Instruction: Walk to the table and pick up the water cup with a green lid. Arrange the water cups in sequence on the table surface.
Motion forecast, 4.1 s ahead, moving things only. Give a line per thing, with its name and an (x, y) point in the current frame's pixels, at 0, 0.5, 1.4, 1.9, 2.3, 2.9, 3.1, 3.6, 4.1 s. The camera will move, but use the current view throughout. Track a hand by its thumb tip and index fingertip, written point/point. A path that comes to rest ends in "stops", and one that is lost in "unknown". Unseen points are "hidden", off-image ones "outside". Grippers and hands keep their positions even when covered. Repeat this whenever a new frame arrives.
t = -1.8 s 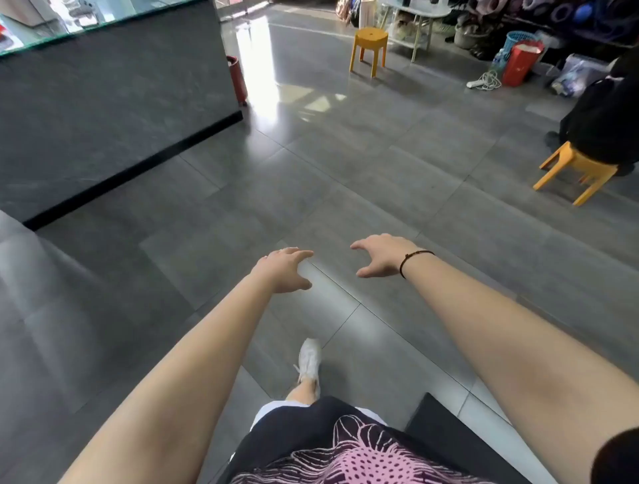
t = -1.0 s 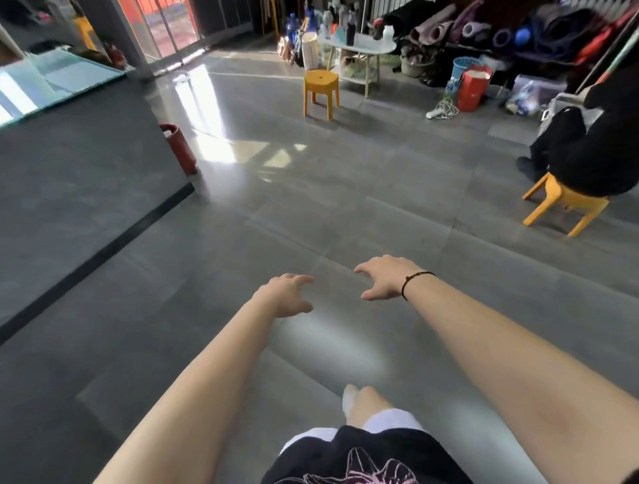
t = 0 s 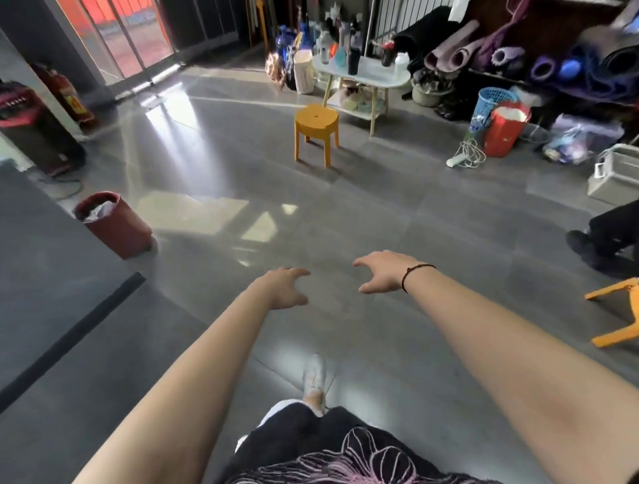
left hand: (306, 300)/(307, 269) (313, 170)/(315, 158) (330, 64)/(330, 61) (342, 38)/(344, 37) (364, 25)/(364, 26) (364, 10)/(365, 12) (361, 13)/(364, 15) (359, 39)/(366, 39) (352, 58)/(361, 60)
right hand: (360, 287)/(354, 260) (360, 165)/(358, 155) (360, 58)/(360, 56) (369, 33)/(370, 35) (383, 23)/(381, 25) (381, 14)/(382, 18) (380, 21)/(383, 25) (372, 38)/(375, 42) (369, 79)/(369, 72)

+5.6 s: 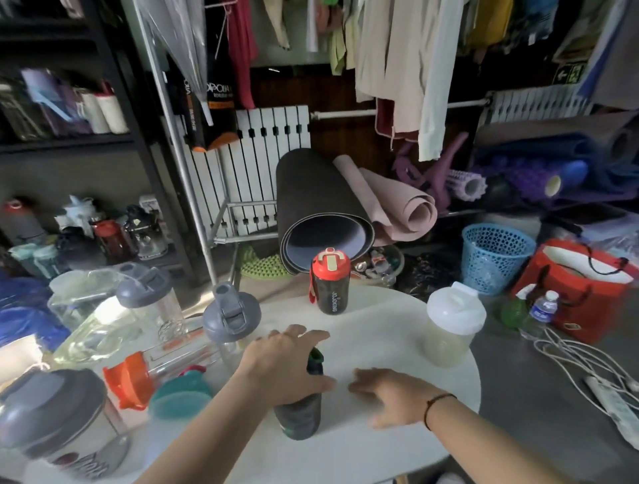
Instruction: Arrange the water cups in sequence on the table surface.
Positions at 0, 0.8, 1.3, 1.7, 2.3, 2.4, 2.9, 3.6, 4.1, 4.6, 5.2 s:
translucent shaker with white lid: (451, 325) (431, 311) (379, 266) (373, 271) stops
clear shaker with grey lid: (233, 327) (233, 327) (233, 327) (233, 327) (233, 327) (233, 327) (233, 327) (232, 330) (256, 306) (299, 281) (299, 276)
left hand: (338, 378)/(330, 327) (336, 362)/(335, 341) (348, 315)/(344, 277) (346, 284)/(335, 241) (353, 280)/(338, 239) (351, 280)/(336, 240) (351, 281)/(336, 238) (243, 321)/(251, 281) (262, 319)/(259, 273) (307, 272)/(300, 238) (307, 273)/(295, 226)
right hand: (369, 423)/(349, 381) (409, 327)/(438, 299) (374, 288)/(382, 255) (367, 294)/(374, 266) (369, 291)/(376, 266) (368, 290)/(374, 266) (364, 290)/(376, 262) (373, 341)/(387, 314) (376, 374)/(382, 342) (379, 372)/(381, 324) (378, 369)/(379, 320)

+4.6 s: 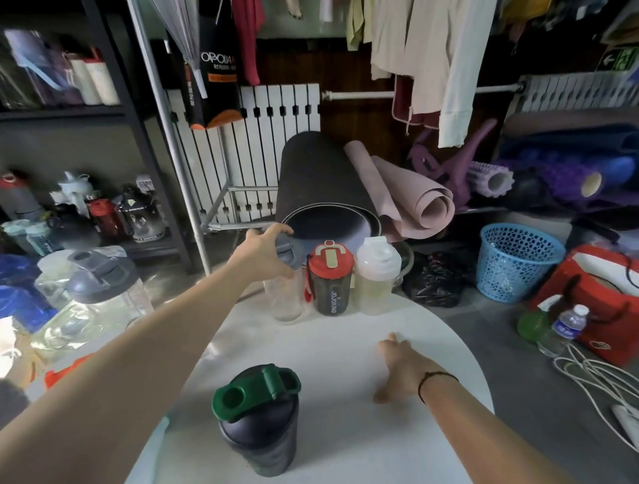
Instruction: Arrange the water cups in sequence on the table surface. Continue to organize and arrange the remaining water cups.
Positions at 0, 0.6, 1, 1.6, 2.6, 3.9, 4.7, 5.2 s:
black shaker with green lid: (261, 421) (261, 421) (261, 421) (261, 421) (393, 313) stops
clear shaker with grey lid: (286, 281) (284, 277) (285, 276) (270, 275) stops
translucent shaker with teal lid: (150, 454) (150, 454) (150, 454) (150, 454) (150, 454) (149, 463) (334, 313) (330, 309)
left hand: (294, 273)/(290, 231) (294, 274)/(285, 217) (299, 269)/(288, 219) (228, 308)/(213, 260) (227, 367)/(233, 326) (178, 431)/(155, 367) (354, 331)/(306, 269) (351, 342)/(311, 284)
right hand: (373, 395)/(380, 337) (372, 392)/(378, 332) (371, 392)/(377, 332) (370, 410)/(364, 357) (378, 336)/(406, 288) (387, 376)/(413, 330) (383, 368)/(416, 320) (385, 359)/(413, 320)

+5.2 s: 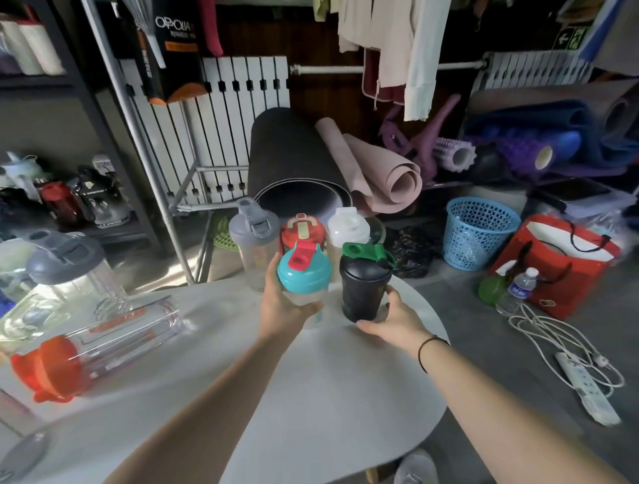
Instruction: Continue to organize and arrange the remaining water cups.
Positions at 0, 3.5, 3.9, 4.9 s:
clear shaker with orange lid: (95, 350) hidden (249, 282) (252, 285)
right hand: (357, 321)/(382, 285) (322, 381)/(396, 339) (321, 382)/(393, 340) (317, 379)/(396, 339)

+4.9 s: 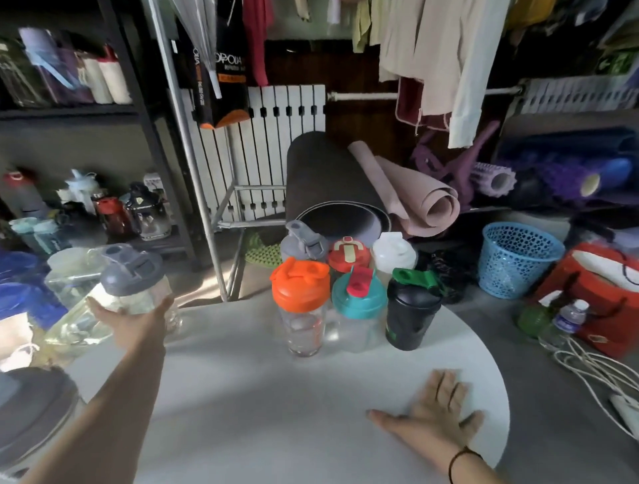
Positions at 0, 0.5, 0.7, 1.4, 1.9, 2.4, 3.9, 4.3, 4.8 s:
grey-lidded shaker with whisk ball: (139, 288) (206, 370) (343, 412) (432, 331) (432, 338) (432, 336) (442, 335) (442, 342) (442, 342)
grey-lidded shaker with printed logo: (35, 419) (35, 419) (35, 419) (35, 419) (35, 419) (35, 422) (373, 352) stops
left hand: (172, 294)/(99, 297) (251, 384)/(201, 361) (371, 477)/(332, 400) (397, 423)/(374, 368) outside (102, 440)/outside (409, 413)/(347, 352) (343, 428)/(314, 363) (295, 317)/(291, 299)
right hand: (365, 407)/(444, 370) (369, 416)/(438, 370) (386, 467)/(404, 374) (410, 388)/(436, 356) (405, 400)/(458, 359) (411, 408)/(460, 358) (421, 389)/(454, 343) (465, 413)/(477, 336) (479, 285)/(435, 296)

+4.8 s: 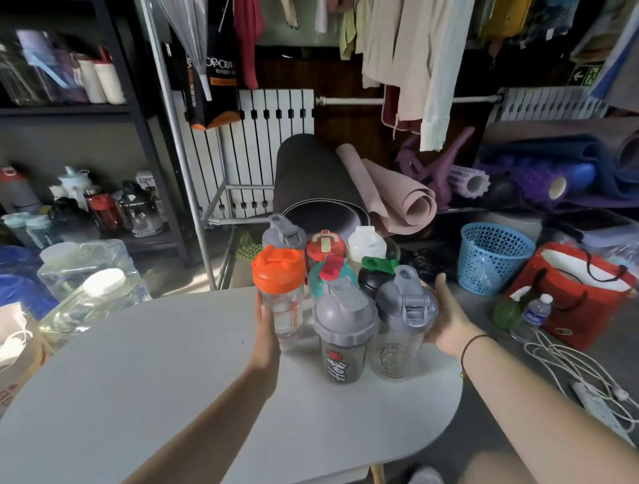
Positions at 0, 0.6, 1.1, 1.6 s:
left hand: (270, 295)/(269, 282) (306, 322)/(270, 285) (307, 323)/(265, 287) (358, 407)/(326, 350)
right hand: (438, 272)/(401, 283) (388, 280)/(380, 263) (395, 283)/(393, 257) (408, 382)/(405, 338)

